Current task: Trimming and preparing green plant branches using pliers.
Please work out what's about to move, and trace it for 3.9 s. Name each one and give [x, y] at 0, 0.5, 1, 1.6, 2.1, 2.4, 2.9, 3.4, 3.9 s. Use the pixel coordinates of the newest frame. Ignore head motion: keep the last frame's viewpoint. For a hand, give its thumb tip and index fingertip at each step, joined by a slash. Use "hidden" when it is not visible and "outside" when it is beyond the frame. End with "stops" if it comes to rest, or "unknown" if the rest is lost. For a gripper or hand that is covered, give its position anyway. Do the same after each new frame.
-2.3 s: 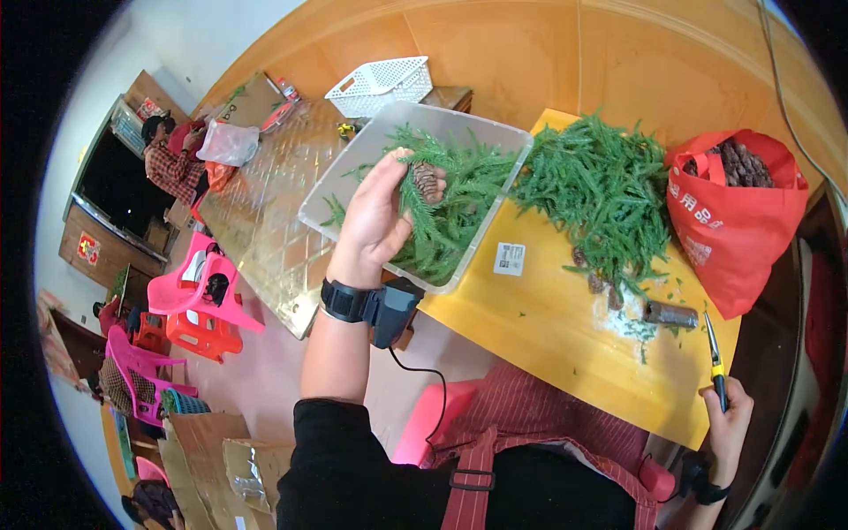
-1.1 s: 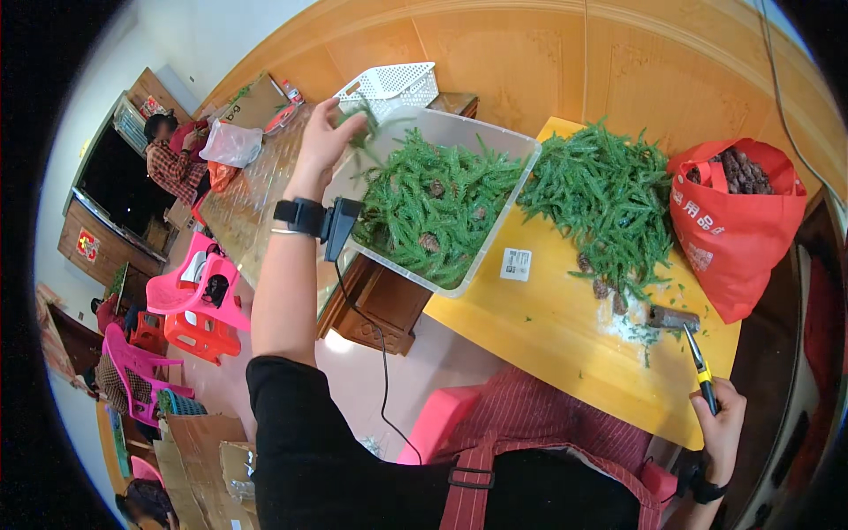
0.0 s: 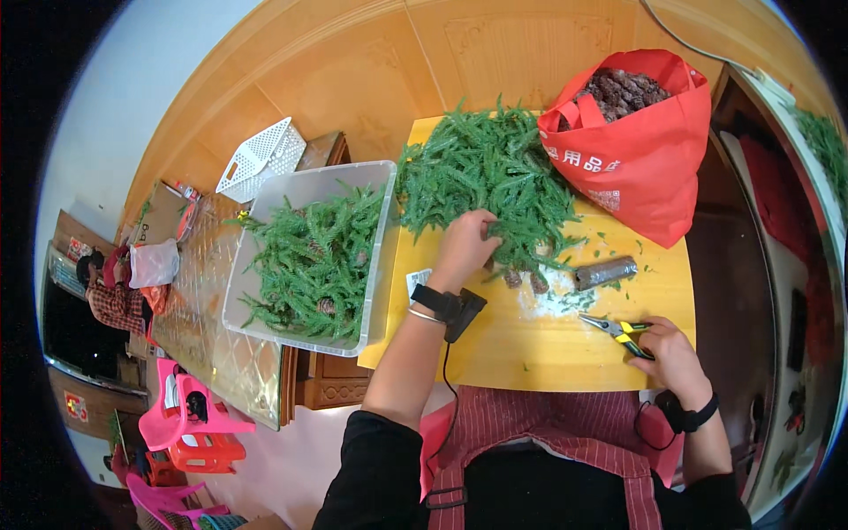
yellow and black pliers: [619, 331] [620, 334] [602, 326] stops
green fir sprig: [501, 238] [535, 278] [573, 311] [578, 311] [581, 311] [584, 319] [584, 316] [583, 293] [586, 291]
left hand: [497, 240]/[490, 222] [520, 270]/[513, 262] [556, 309]/[546, 286] [572, 327]/[558, 286] [570, 333]/[571, 315] [568, 328]/[575, 305] [578, 335]/[580, 319] [570, 330]/[583, 321] [572, 327]/[580, 322]
right hand: [636, 363]/[647, 352] [636, 362]/[645, 340] [595, 320]/[596, 283] [598, 321]/[594, 292] [606, 307]/[598, 302] [603, 309]/[603, 308] [601, 322]/[608, 312] [603, 328]/[614, 315] [603, 326]/[604, 314]

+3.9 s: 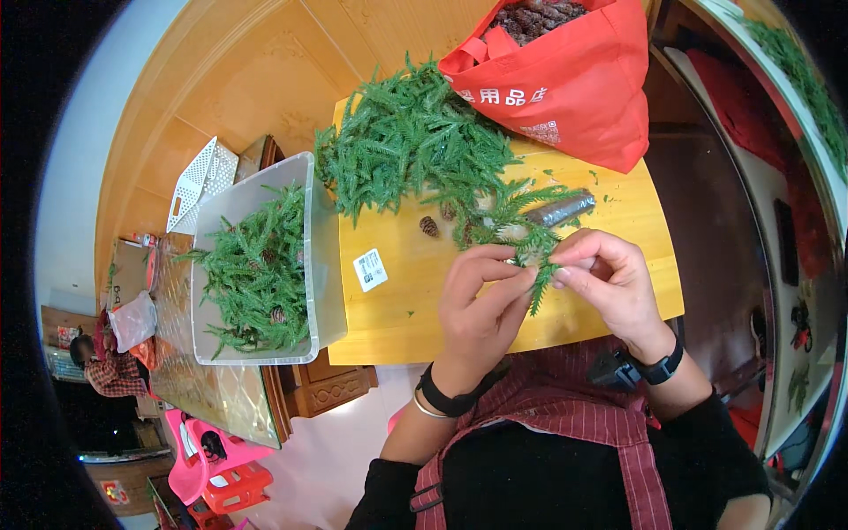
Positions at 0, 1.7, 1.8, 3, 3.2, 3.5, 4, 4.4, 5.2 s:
green fir sprig: [527, 240] [387, 267] stops
small brown pine cone: hidden [485, 246] [486, 243] [485, 288] [481, 288] [474, 282] [456, 278] [450, 277] [392, 287]
left hand: [526, 281]/[531, 275] [429, 293]/[405, 261] [430, 290]/[406, 258] [466, 287]/[476, 272] [473, 297]/[474, 276] [468, 291]/[475, 261] [448, 285]/[453, 255] [443, 284]/[447, 255] [381, 299]/[381, 260]
right hand: [560, 275]/[557, 261] [496, 255]/[490, 237] [496, 253]/[488, 235] [533, 219]/[527, 213] [529, 217]/[529, 213] [506, 219]/[501, 214] [519, 218]/[518, 215] [512, 222]/[512, 221] [456, 258]/[457, 254]

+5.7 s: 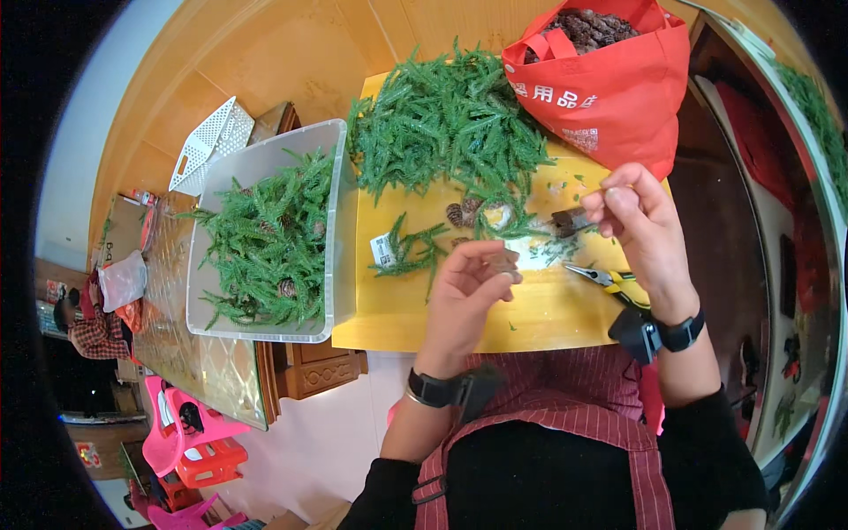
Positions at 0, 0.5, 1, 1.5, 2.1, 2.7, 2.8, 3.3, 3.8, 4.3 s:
small brown pine cone: [501, 266] [539, 276] [541, 279] [543, 280] [540, 284] [535, 301] [531, 294] [529, 274] [544, 302] [551, 308]
thin brown wire: [590, 193] [567, 271] [563, 273] [563, 265] [560, 270] [555, 282] [551, 280] [547, 268] [545, 285] [562, 299]
left hand: [502, 278]/[495, 241] [544, 295]/[521, 251] [536, 286]/[525, 261] [522, 277]/[528, 257] [509, 282]/[530, 262] [505, 291]/[534, 281] [506, 283]/[535, 273] [524, 274]/[532, 243] [536, 297]/[554, 281] [548, 309]/[563, 294]
right hand: [609, 191]/[604, 186] [583, 270]/[595, 262] [573, 269]/[589, 263] [573, 266]/[580, 260] [570, 265]/[573, 260] [563, 280]/[569, 276] [560, 282]/[566, 279] [563, 274]/[569, 271] [558, 317]/[543, 260] [561, 324]/[555, 292]

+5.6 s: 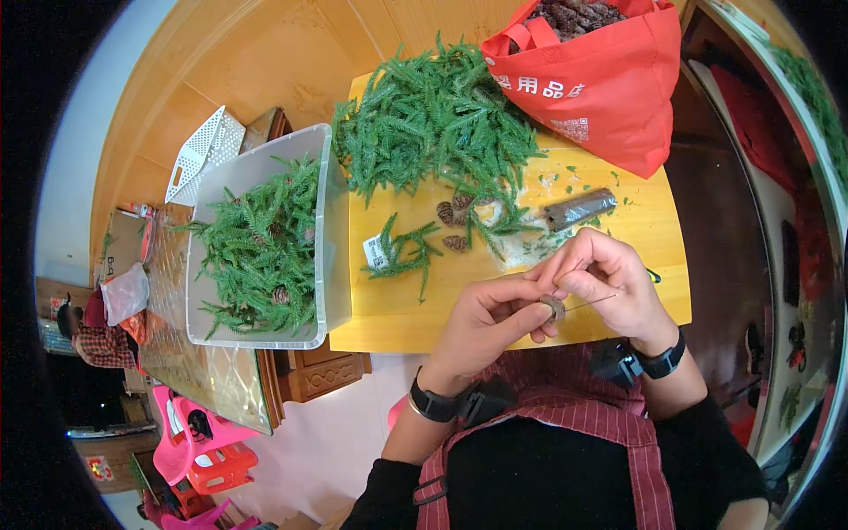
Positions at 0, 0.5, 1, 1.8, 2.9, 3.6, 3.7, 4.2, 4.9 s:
yellow and black pliers: [653, 276] [653, 276] [653, 276] [653, 276] [633, 270] [617, 289] [617, 288] [621, 292] [626, 295]
small brown pine cone: [550, 309] [556, 300] [547, 299] [556, 304] [537, 285] [540, 288] [541, 287] [545, 281] [551, 270]
thin brown wire: [572, 305] [576, 297] [560, 283] [571, 287] [550, 266] [549, 264] [550, 264] [555, 263] [566, 255]
left hand: [544, 312]/[557, 299] [544, 301]/[548, 287] [532, 297]/[532, 287] [548, 306]/[545, 295] [532, 286]/[535, 269] [535, 291]/[537, 275] [535, 290]/[536, 274] [537, 286]/[539, 270] [544, 282]/[543, 264]
right hand: [564, 279]/[568, 280] [574, 267]/[576, 272] [568, 307]/[551, 279] [571, 303]/[581, 293] [648, 303]/[648, 301] [624, 335]/[638, 305] [623, 335]/[641, 304] [624, 330]/[647, 314] [625, 329]/[651, 318]

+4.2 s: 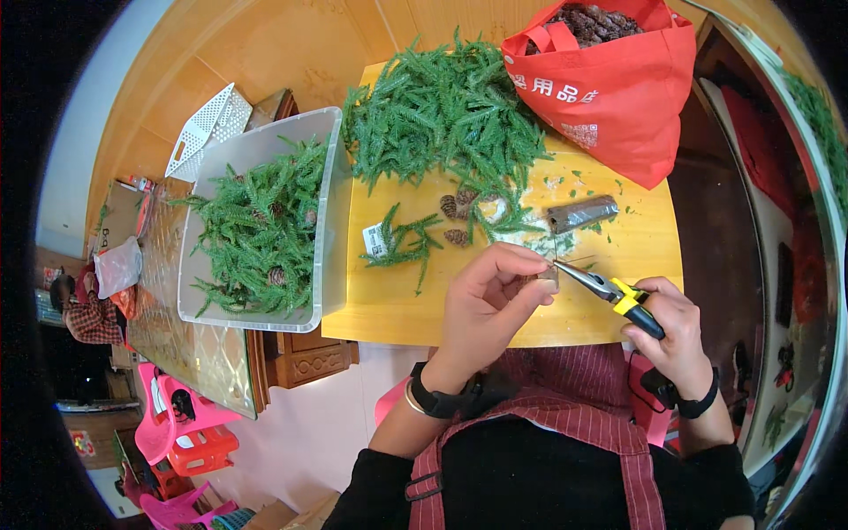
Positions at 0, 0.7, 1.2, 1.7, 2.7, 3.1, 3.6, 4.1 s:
yellow and black pliers: [619, 295] [624, 299] [627, 295] [623, 292] [632, 276] stops
green fir sprig: [403, 241] [403, 241] [403, 241] [403, 241] [403, 241] [403, 241] [406, 233] [382, 224]
small brown pine cone: [547, 278] [555, 267] [557, 262] [556, 264] [556, 288] [542, 290] [474, 288] [416, 269]
thin brown wire: [556, 262] [568, 256] [573, 249] [568, 247] [570, 265] [552, 269] [501, 293] hidden
left hand: [539, 283]/[542, 266] [547, 278]/[548, 260] [548, 277]/[545, 248] [549, 273]/[550, 251] [556, 301]/[551, 277] [536, 299]/[518, 275] [437, 254]/[425, 230] [383, 238]/[359, 209]
right hand: [619, 334]/[643, 319] [620, 333]/[646, 324] [621, 330]/[649, 324] [621, 328]/[647, 323] [640, 312]/[644, 292] [561, 288]/[553, 273] [540, 272]/[529, 259] [443, 280]/[429, 266]

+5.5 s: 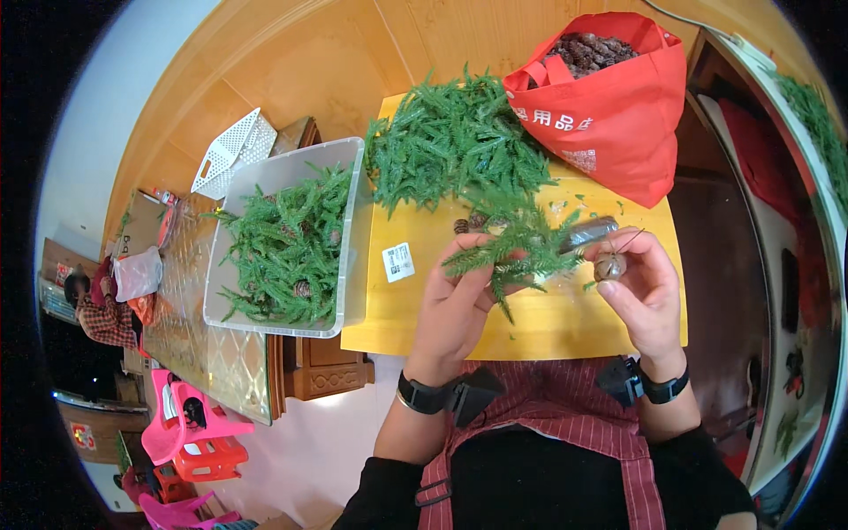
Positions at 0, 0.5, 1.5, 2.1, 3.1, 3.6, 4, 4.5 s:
green fir sprig: [519, 252] [524, 256] [536, 265] [546, 284] [545, 290] [546, 283] stops
small brown pine cone: [610, 266] [630, 260] [591, 300] [600, 286] [607, 288] [581, 316] [578, 315] [572, 303]
thin brown wire: [619, 244] [643, 238] hidden [603, 259] [610, 262] hidden hidden hidden
left hand: [481, 257]/[490, 233] [482, 249]/[498, 239] [542, 295]/[536, 264] [536, 302]/[522, 228] [523, 304]/[523, 287] [524, 281]/[522, 264] [528, 281]/[524, 266] [539, 290]/[537, 277]
right hand: [601, 286]/[610, 247] [625, 274]/[633, 242] [583, 322]/[586, 286] [614, 285]/[595, 268] [615, 288]/[601, 270] [582, 334]/[586, 301] [577, 332]/[579, 299] [568, 321]/[581, 288]

